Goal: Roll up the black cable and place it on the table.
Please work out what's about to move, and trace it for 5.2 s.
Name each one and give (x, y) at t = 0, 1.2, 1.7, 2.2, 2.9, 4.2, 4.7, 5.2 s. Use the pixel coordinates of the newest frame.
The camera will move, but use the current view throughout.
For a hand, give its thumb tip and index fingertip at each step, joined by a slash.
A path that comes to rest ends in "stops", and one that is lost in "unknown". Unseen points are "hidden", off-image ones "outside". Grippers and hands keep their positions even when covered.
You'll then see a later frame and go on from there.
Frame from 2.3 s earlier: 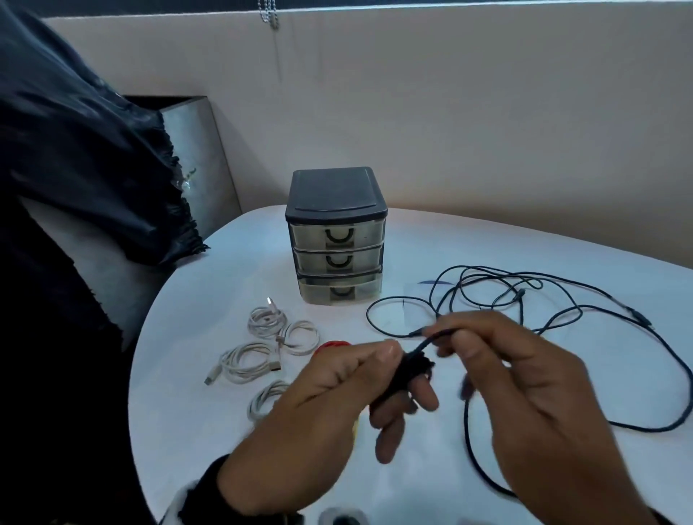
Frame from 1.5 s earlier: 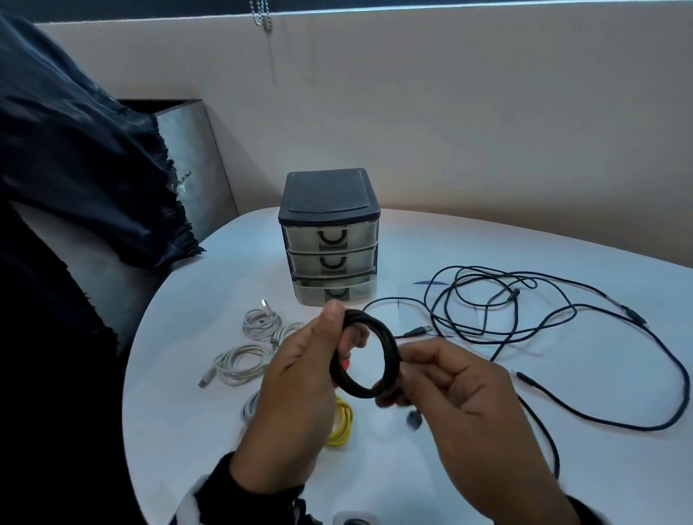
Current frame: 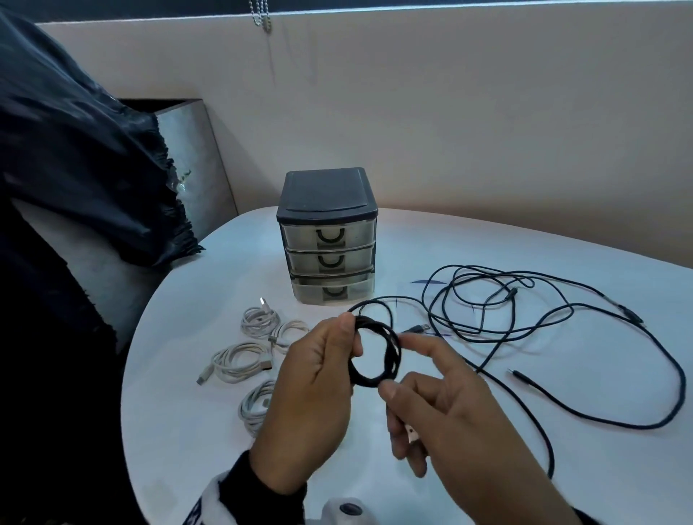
black USB cable: (374, 352) (363, 330) (398, 346) (387, 334) (377, 381) (368, 393) stops
thin black cable: (474, 294) (474, 294) (474, 294) (474, 294) (474, 294) (472, 295) (484, 291) (524, 210)
left hand: (347, 311)/(358, 356) (346, 321)/(363, 326) (372, 335)/(388, 304) (365, 332)/(376, 300) (282, 292)/(292, 277) (360, 344)/(373, 336) (408, 287)/(432, 314) outside
right hand: (379, 381)/(382, 345) (388, 389)/(381, 385) (443, 340)/(439, 340) (401, 350)/(393, 343) (392, 364)/(402, 363) (413, 336)/(412, 328) (410, 330)/(417, 352) (484, 241)/(488, 267)

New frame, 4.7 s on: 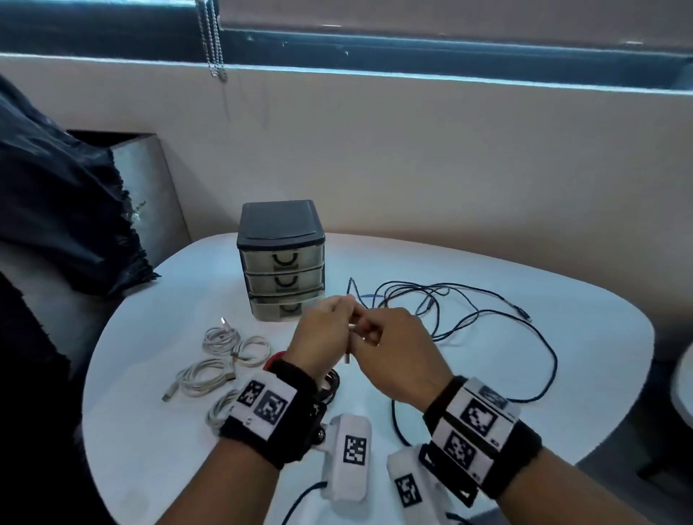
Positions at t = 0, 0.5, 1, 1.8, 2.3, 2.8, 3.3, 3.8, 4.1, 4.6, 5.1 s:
thin black cable: (398, 294) (408, 240) (433, 187) (478, 351) (398, 316) (426, 305) (393, 286) (379, 257) (448, 291) (389, 229) (354, 175)
left hand: (350, 297)/(368, 317) (315, 83)/(349, 141) (298, 286)/(318, 316) (328, 328)/(348, 349) (346, 328)/(365, 340) (348, 336)/(369, 348) (323, 329)/(341, 341) (81, 195)/(123, 222) (399, 300)/(359, 238) (359, 127)/(366, 197) (286, 89)/(300, 173)
right hand: (352, 330)/(357, 346) (402, 260)/(405, 278) (480, 111)/(477, 105) (488, 293)/(498, 297) (425, 318)/(426, 320) (422, 230)/(428, 235) (330, 334)/(324, 326) (499, 267)/(514, 291) (445, 183)/(486, 230) (406, 261)/(400, 218) (458, 266)/(484, 234)

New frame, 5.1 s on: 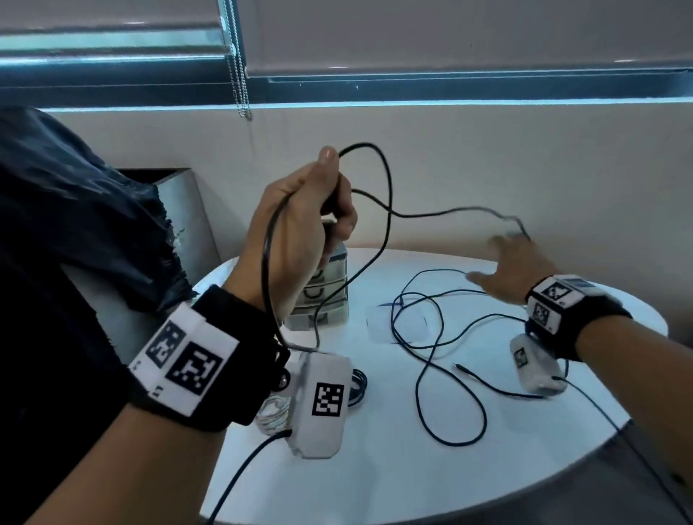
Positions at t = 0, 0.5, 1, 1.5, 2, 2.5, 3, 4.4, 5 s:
thin black cable: (379, 208) (403, 310) (346, 337) (363, 339) (345, 384) (341, 349) (393, 345) (345, 344) (349, 340)
left hand: (329, 151)/(341, 210) (380, 306)/(383, 326) (305, 275)/(326, 277) (343, 346)/(360, 372) (338, 345)/(356, 359) (316, 329)/(340, 324) (383, 350)/(406, 379) (341, 329)/(357, 326) (334, 328)/(358, 318)
right hand: (469, 274)/(490, 244) (437, 272)/(434, 277) (349, 344)/(346, 365) (377, 337)/(368, 341) (356, 378)/(349, 391) (370, 373)/(365, 386) (404, 321)/(401, 324) (382, 399)/(367, 400) (370, 366)/(369, 382)

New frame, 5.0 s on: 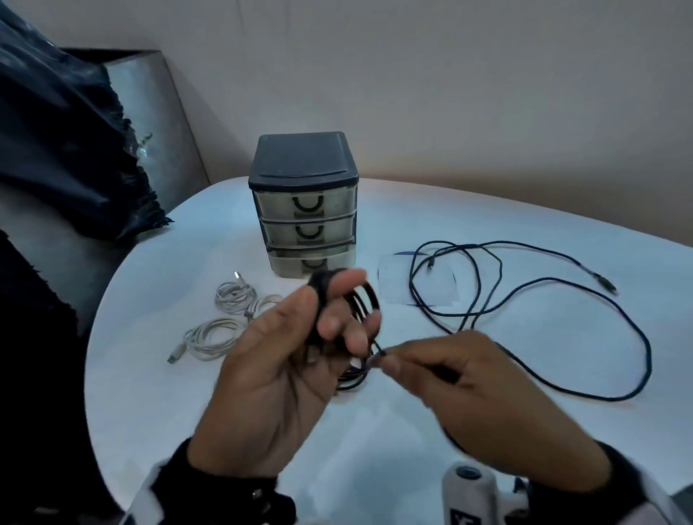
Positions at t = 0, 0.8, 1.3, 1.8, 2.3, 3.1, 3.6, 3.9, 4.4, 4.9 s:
thin black cable: (344, 314) (363, 323) (319, 319) (340, 320) (370, 360) (339, 339) (334, 351) (345, 347) (334, 330) (306, 327)
left hand: (317, 297)/(363, 280) (334, 287)/(381, 312) (313, 287)/(345, 297) (313, 276)/(349, 304) (370, 327)/(388, 379) (323, 301)/(329, 347) (326, 305)/(338, 344) (330, 295)/(329, 346) (330, 297)/(325, 337) (299, 292)/(308, 326)
right hand: (377, 359)/(372, 379) (416, 328)/(396, 320) (364, 408)/(354, 421) (387, 327)/(367, 337) (395, 360)/(385, 374) (411, 325)/(397, 358) (381, 334)/(362, 344) (365, 343)/(331, 369) (356, 369)/(372, 388) (367, 340)/(331, 379)

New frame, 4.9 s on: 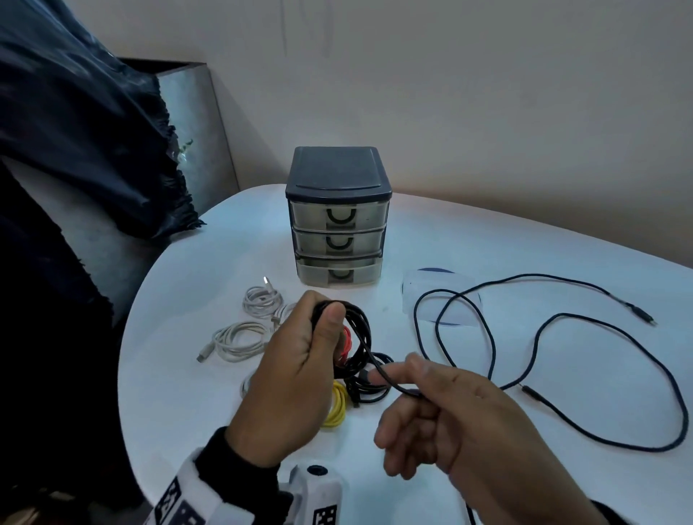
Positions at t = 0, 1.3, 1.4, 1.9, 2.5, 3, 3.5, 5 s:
thin black cable: (343, 339) (388, 333) (389, 332) (394, 325) (400, 332) (399, 339) (441, 342) (372, 321)
thick black cable: (536, 344) (536, 344) (536, 344) (536, 344) (536, 344) (536, 344) (536, 344) (566, 359)
left hand: (338, 304)/(343, 338) (363, 310)/(390, 319) (365, 309)/(394, 312) (373, 308)/(391, 325) (383, 318)/(407, 312) (379, 328)/(399, 321) (319, 292)/(334, 290) (557, 399)/(527, 357)
right hand: (405, 357)/(366, 392) (437, 349)/(424, 345) (438, 346)/(422, 339) (426, 354)/(422, 352) (421, 349)/(416, 333) (421, 351)/(420, 348) (457, 339)/(468, 352) (623, 377)/(617, 380)

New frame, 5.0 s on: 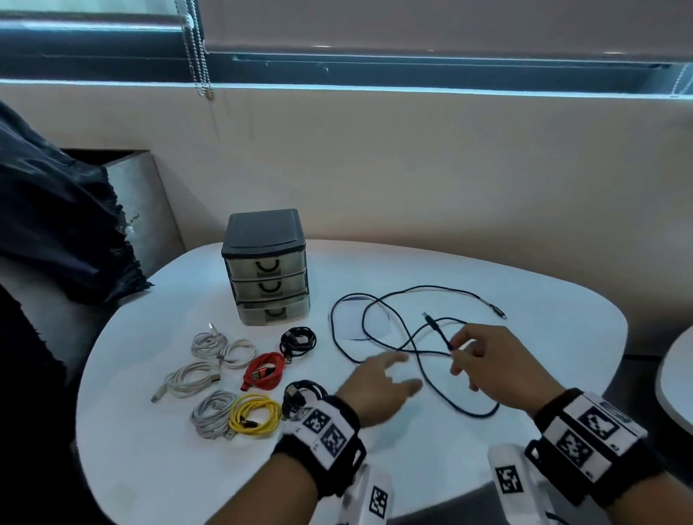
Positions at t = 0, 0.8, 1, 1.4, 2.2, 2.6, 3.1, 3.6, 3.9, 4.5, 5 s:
thick black cable: (417, 344) (346, 348) (348, 347) (374, 351) (357, 360) (335, 358) (322, 372) (363, 379) (310, 355) (359, 392) (316, 359)
left hand: (419, 374)/(406, 351) (210, 255)/(227, 274) (242, 284)/(276, 292) (308, 325)/(344, 371) (338, 359)/(367, 384) (296, 317)/(325, 321) (266, 293)/(296, 291) (343, 377)/(372, 412) (274, 322)/(320, 326) (352, 383)/(379, 420) (285, 330)/(328, 328)
right hand: (453, 350)/(448, 353) (361, 360)/(349, 375) (320, 418)/(317, 433) (386, 297)/(383, 308) (377, 331)/(363, 354) (360, 330)/(339, 345) (328, 389)/(324, 410) (380, 351)/(374, 371) (353, 387)/(342, 404) (398, 357)/(383, 365) (352, 411)/(334, 424)

